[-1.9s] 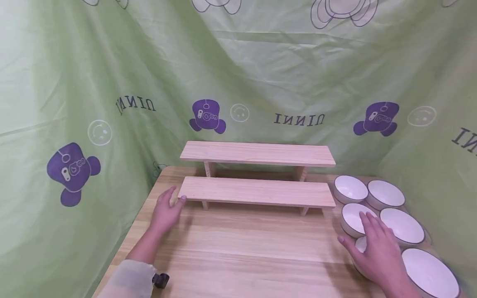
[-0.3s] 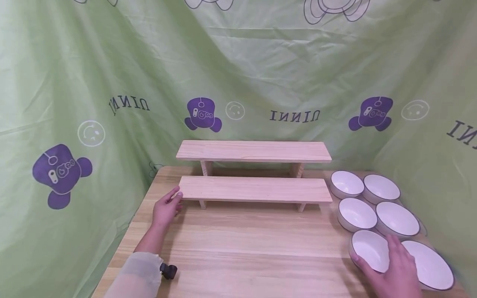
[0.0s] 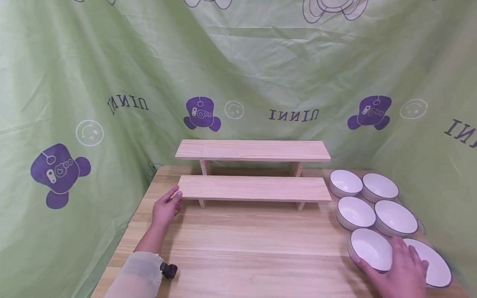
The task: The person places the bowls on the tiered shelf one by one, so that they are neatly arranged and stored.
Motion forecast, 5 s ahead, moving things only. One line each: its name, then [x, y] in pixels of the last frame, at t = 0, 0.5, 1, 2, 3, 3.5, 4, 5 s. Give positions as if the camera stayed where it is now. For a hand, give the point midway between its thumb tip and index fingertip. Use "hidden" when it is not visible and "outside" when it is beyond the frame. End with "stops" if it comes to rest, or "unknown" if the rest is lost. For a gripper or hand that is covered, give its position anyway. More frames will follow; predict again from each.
white bowl with dark rim: [370, 251] [371, 252] [370, 250] [376, 250] [371, 241] [360, 235] [346, 227] [315, 209]
right hand: [378, 251] [380, 251] [377, 252] [378, 256] [374, 244] [364, 237] [352, 231] [319, 212]

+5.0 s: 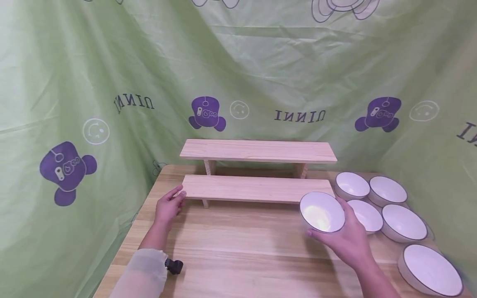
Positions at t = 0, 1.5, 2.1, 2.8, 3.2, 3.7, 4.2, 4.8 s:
white bowl with dark rim: [322, 214] [286, 192] [274, 185] [258, 173] [253, 167] [245, 162] [236, 154] [230, 147]
right hand: [325, 216] [288, 194] [276, 186] [260, 174] [254, 168] [247, 162] [238, 154] [233, 147]

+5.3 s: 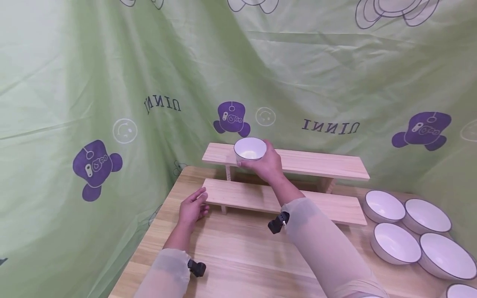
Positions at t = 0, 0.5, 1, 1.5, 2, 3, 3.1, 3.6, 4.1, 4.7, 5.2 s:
right hand: [252, 152] [250, 147] [253, 147] [259, 148] [265, 151] [283, 159] [284, 160] [292, 166] [303, 176] [315, 184] [329, 196]

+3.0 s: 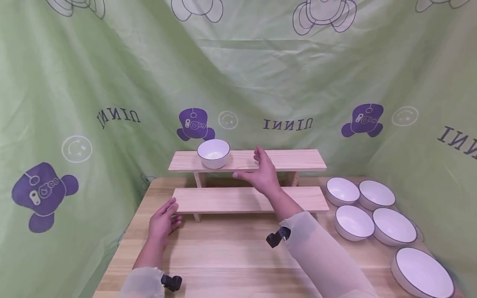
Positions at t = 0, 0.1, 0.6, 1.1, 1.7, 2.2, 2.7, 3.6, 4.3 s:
right hand: [247, 159] [248, 160] [256, 165] [266, 173] [277, 180] [291, 189] [301, 206] [321, 222] [340, 234]

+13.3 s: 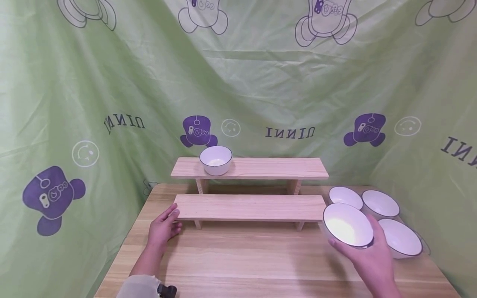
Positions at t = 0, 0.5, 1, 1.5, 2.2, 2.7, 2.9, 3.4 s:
white bowl with dark rim: [348, 227] [332, 217] [321, 208] [311, 199] [303, 183] [295, 176] [291, 174] [282, 171]
right hand: [353, 228] [337, 219] [325, 209] [315, 199] [308, 182] [299, 175] [295, 173] [285, 170]

